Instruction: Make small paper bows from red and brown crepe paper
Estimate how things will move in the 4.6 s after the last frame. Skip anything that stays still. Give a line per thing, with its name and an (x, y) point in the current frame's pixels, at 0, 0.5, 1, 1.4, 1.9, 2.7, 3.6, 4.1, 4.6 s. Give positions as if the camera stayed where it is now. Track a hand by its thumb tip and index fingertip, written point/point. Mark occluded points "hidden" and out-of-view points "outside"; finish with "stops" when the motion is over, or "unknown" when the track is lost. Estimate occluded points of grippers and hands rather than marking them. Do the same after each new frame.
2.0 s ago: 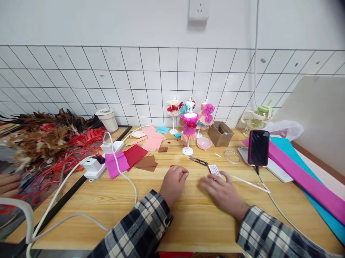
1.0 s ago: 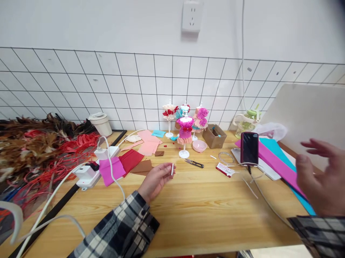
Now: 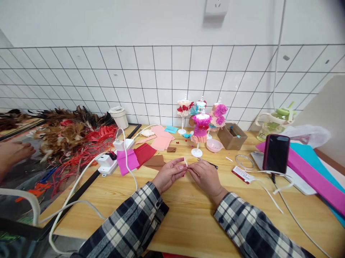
small white tape strip: (185, 162) (187, 161) (193, 166) (192, 167) (189, 170) stops
left hand: (184, 168)/(184, 160) (185, 169)/(186, 160) (186, 168)/(183, 158) (189, 173)/(190, 174) (189, 173)/(191, 173) (185, 173)/(186, 175) (186, 172)/(188, 174) (184, 170)/(187, 171) (187, 172)/(188, 175)
right hand: (190, 171)/(188, 169) (192, 169)/(190, 165) (198, 163)/(196, 164) (196, 166)/(197, 169) (191, 169)/(190, 172) (188, 175)/(184, 173) (189, 174)/(185, 172) (189, 176)/(184, 170) (189, 173)/(186, 172)

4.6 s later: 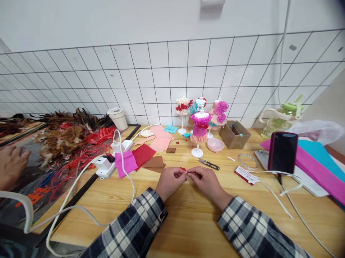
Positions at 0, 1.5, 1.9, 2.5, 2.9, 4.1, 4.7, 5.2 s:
small white tape strip: (187, 173) (187, 170) (187, 168) (190, 169) (187, 170) (190, 171) (201, 159) (244, 127)
left hand: (186, 174)/(188, 176) (186, 174)/(188, 175) (187, 176)/(188, 177) (190, 175)/(191, 173) (188, 174)/(188, 174) (189, 174)/(188, 174) (179, 167)/(177, 167) (180, 168)/(176, 167)
right hand: (189, 175)/(186, 173) (191, 173)/(188, 172) (190, 175)/(189, 174) (191, 172)/(190, 172) (190, 174)/(187, 172) (192, 173)/(192, 173) (205, 160)/(206, 160) (252, 123)/(252, 124)

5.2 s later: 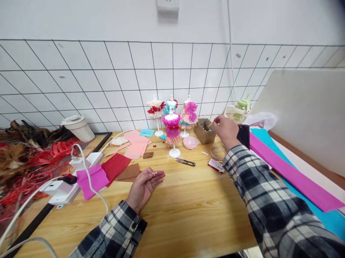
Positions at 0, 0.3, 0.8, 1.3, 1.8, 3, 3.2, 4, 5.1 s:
left hand: (155, 175)/(152, 175) (155, 174)/(153, 175) (156, 174)/(153, 175) (157, 175)/(153, 177) (160, 177)/(157, 179) (161, 175)/(160, 177) (158, 171)/(164, 175) (159, 175)/(162, 177) (163, 176)/(164, 177)
right hand: (216, 121)/(217, 121) (218, 127)/(216, 125) (226, 126)/(225, 118) (167, 174)/(162, 171) (164, 178)/(161, 177) (170, 169)/(169, 170) (167, 173)/(166, 173) (163, 176)/(163, 176) (165, 176)/(163, 174)

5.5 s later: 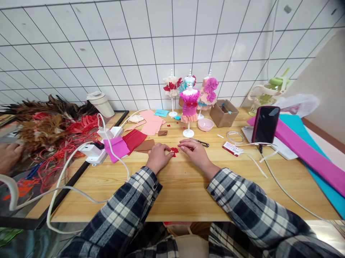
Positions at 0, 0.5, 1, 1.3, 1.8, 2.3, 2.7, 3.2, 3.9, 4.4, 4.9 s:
red crepe paper bow: (174, 151) (177, 149) (178, 148) (178, 147) (178, 149) (180, 154) (179, 149) (181, 151) (193, 132) (191, 108) (191, 111)
left hand: (173, 153)/(170, 152) (178, 149)/(171, 146) (179, 151)/(172, 145) (180, 150)/(171, 139) (180, 150)/(170, 138) (177, 153)/(177, 146) (180, 152)/(178, 154) (182, 155)/(181, 160) (181, 136)/(179, 132) (190, 132)/(187, 127) (190, 135)/(190, 134)
right hand: (181, 147)/(178, 147) (179, 149)/(177, 149) (180, 148)/(177, 147) (180, 146)/(177, 146) (179, 148)/(180, 140) (183, 151)/(181, 149) (181, 151)/(181, 149) (182, 147)/(182, 147) (195, 131)/(196, 129) (193, 111)/(201, 106) (193, 113)/(199, 108)

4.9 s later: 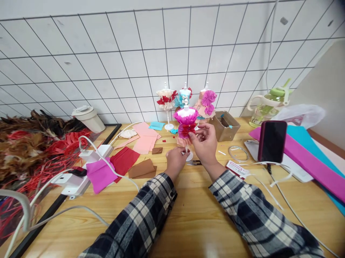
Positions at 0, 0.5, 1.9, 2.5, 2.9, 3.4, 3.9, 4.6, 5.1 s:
black thread snips: (195, 163) (195, 163) (195, 169) (196, 174) (195, 175) (196, 171) (202, 164) stops
small brown crepe paper piece: (157, 150) (157, 150) (157, 150) (157, 150) (157, 150) (160, 153) (177, 169) stops
left hand: (189, 153)/(189, 152) (191, 156)/(189, 157) (166, 156)/(169, 153) (146, 172)/(147, 164) (144, 166)/(144, 160) (161, 156)/(163, 152) (176, 168)/(173, 154) (180, 172)/(181, 176) (178, 174)/(183, 175)
right hand: (191, 133)/(199, 127) (194, 133)/(207, 115) (202, 165)/(196, 164) (202, 168)/(194, 169) (200, 168)/(194, 169) (199, 166)/(195, 166) (185, 171)/(182, 162) (185, 178)/(180, 178) (179, 178)/(180, 175)

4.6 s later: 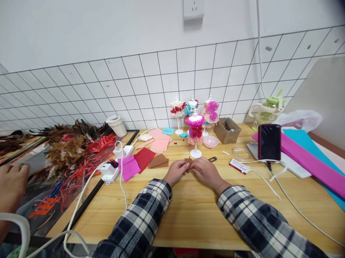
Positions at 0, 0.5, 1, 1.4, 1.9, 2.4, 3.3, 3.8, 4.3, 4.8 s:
small brown crepe paper piece: (188, 163) (188, 163) (186, 166) (187, 169) (182, 165) (177, 161) hidden hidden (186, 163) (187, 160)
left hand: (190, 164)/(191, 169) (188, 166)/(192, 168) (188, 165)/(189, 167) (190, 167)/(187, 169) (183, 162)/(183, 160) (179, 163)/(179, 157) (187, 170)/(193, 170) (187, 170)/(192, 170) (184, 163)/(187, 160) (179, 158)/(177, 158)
right hand: (194, 169)/(190, 170) (189, 170)/(190, 168) (189, 170)/(189, 168) (191, 174)/(192, 175) (189, 178)/(187, 177) (184, 175)/(185, 175) (189, 183)/(192, 188) (190, 173)/(194, 182) (189, 177)/(193, 183) (190, 163)/(192, 154)

